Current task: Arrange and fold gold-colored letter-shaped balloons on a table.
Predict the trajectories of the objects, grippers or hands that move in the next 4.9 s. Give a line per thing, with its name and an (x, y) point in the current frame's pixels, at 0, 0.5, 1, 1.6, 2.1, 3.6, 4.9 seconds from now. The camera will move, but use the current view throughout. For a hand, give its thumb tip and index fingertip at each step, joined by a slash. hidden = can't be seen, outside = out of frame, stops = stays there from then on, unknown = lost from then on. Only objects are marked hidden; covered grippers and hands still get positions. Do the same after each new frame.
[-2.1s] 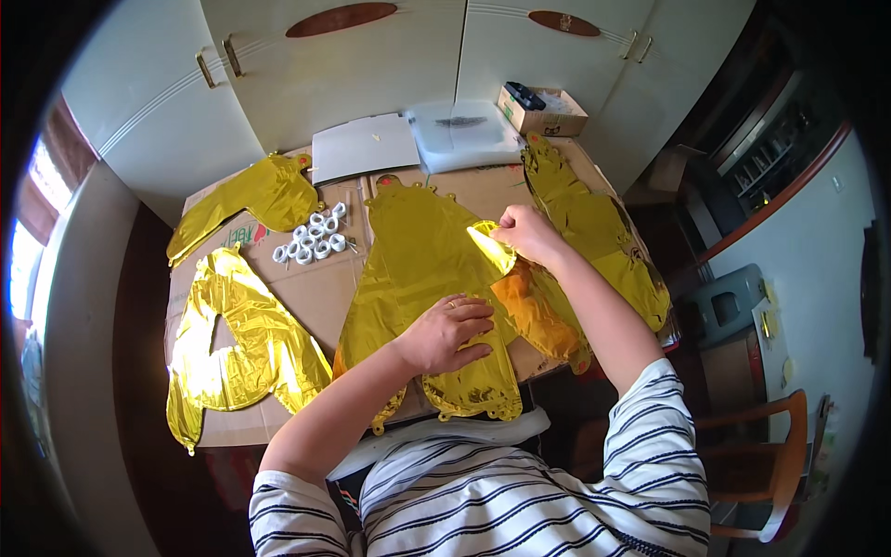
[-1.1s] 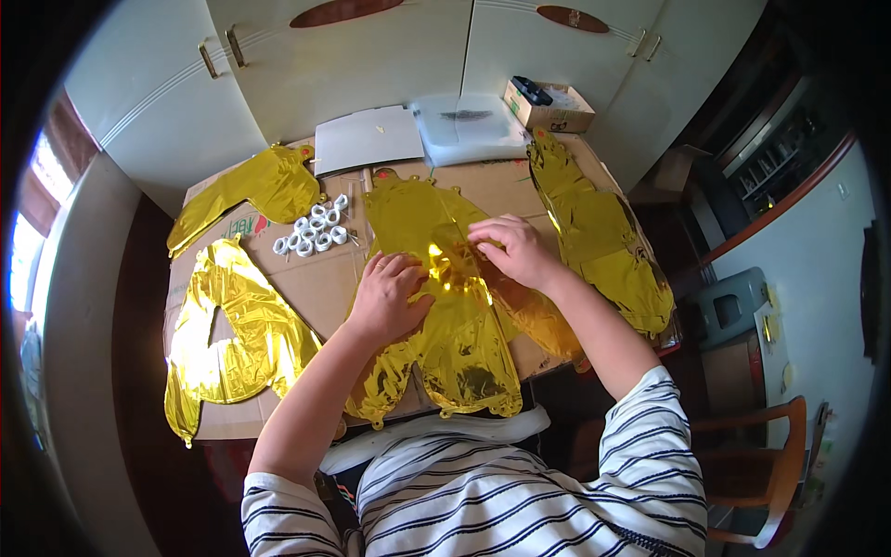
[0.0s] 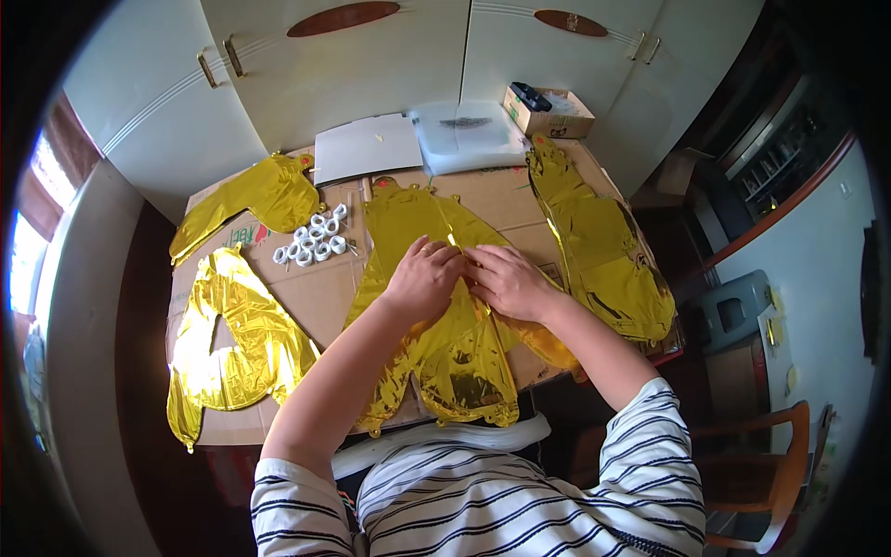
left hand: (452, 276)/(461, 258) (451, 265)/(460, 246) (450, 267)/(461, 246) (462, 271)/(465, 245) (469, 264)/(450, 225) (461, 253)/(462, 242) (414, 264)/(415, 233)
right hand: (474, 287)/(466, 267) (476, 288)/(466, 267) (491, 291)/(478, 278) (499, 306)/(486, 289) stops

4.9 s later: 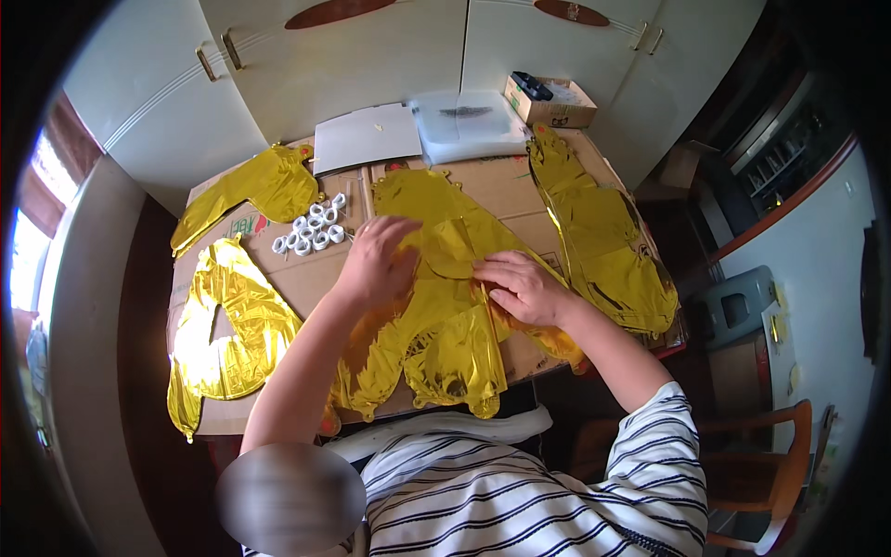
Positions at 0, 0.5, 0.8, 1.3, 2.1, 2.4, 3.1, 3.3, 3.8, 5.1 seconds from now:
left hand: (413, 252)/(414, 221) (412, 336)/(419, 295) (415, 334)/(419, 294) (420, 335)/(423, 296) (410, 410)/(411, 393) (391, 369)/(391, 348) (420, 328)/(408, 277) (423, 329)/(409, 278) (421, 330)/(410, 281) (430, 327)/(417, 276)
right hand: (494, 293)/(480, 275) (495, 289)/(479, 273) (491, 292)/(480, 277) (488, 292)/(479, 280) (491, 295)/(480, 284) (489, 298)/(480, 281) (478, 258)/(488, 255) (486, 258)/(497, 259) (496, 253)/(508, 257) (523, 379)/(538, 336)

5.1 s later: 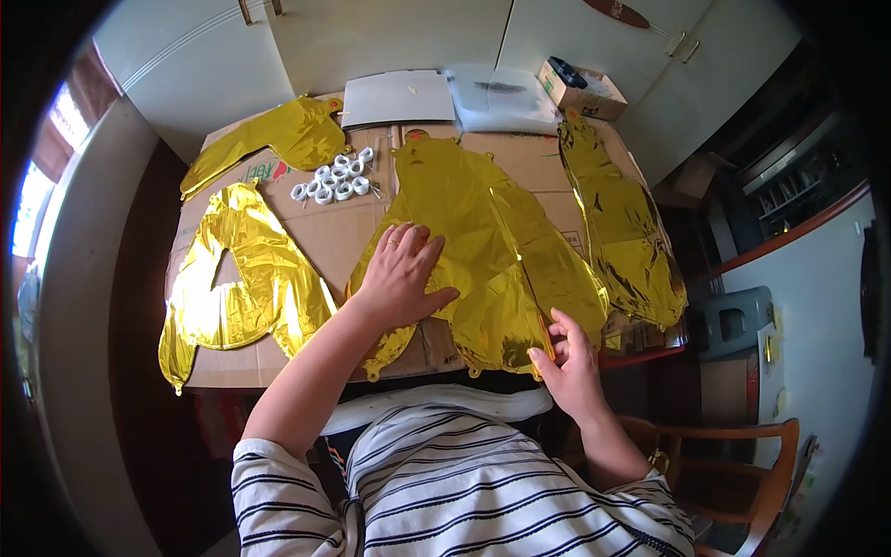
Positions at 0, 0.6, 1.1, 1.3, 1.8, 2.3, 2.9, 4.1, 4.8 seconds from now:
left hand: (448, 290)/(441, 237) (451, 286)/(440, 235) (447, 271)/(440, 222) (449, 267)/(443, 224) (457, 265)/(449, 224) (464, 256)/(459, 214) (459, 250)/(459, 218) (501, 298)/(516, 277) (496, 317)/(517, 289)
right hand: (536, 354)/(554, 312) (542, 353)/(549, 322) (524, 360)/(536, 326) (520, 362)/(534, 327) (520, 363)/(533, 328) (519, 363)/(533, 327) (544, 332)/(548, 307) (522, 324)/(516, 292) (521, 361)/(522, 326)

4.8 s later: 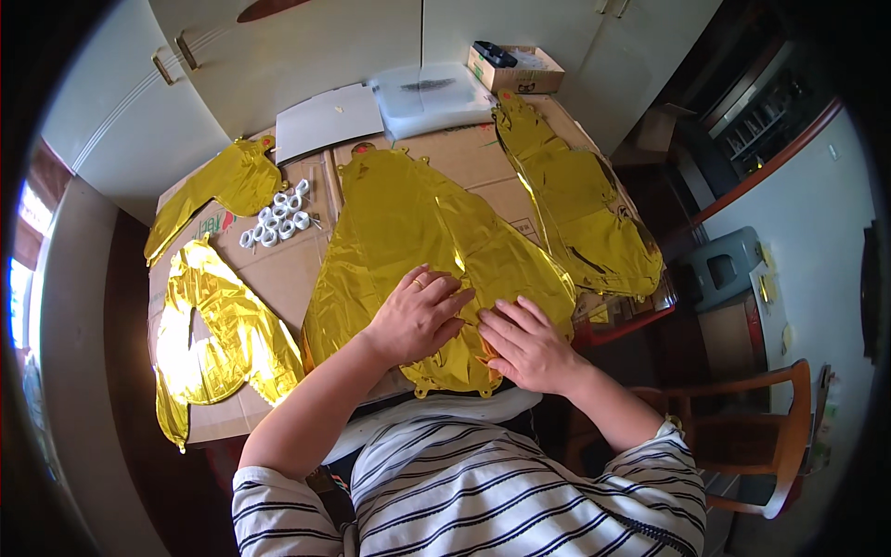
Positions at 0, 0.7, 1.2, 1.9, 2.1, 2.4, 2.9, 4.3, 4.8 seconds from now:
left hand: (457, 323)/(472, 292) (453, 313)/(468, 283) (468, 304)/(465, 273) (468, 307)/(467, 274) (468, 306)/(465, 273) (470, 307)/(467, 274) (471, 307)/(468, 272) (428, 233)/(436, 216) (432, 229)/(437, 214)
right hand: (493, 363)/(486, 328) (496, 372)/(486, 339) (496, 373)/(485, 341) (514, 245)/(526, 245) (477, 221)/(502, 216) (465, 223)/(477, 219) (457, 230)/(449, 218) (445, 242)/(438, 225) (469, 258)/(456, 244)

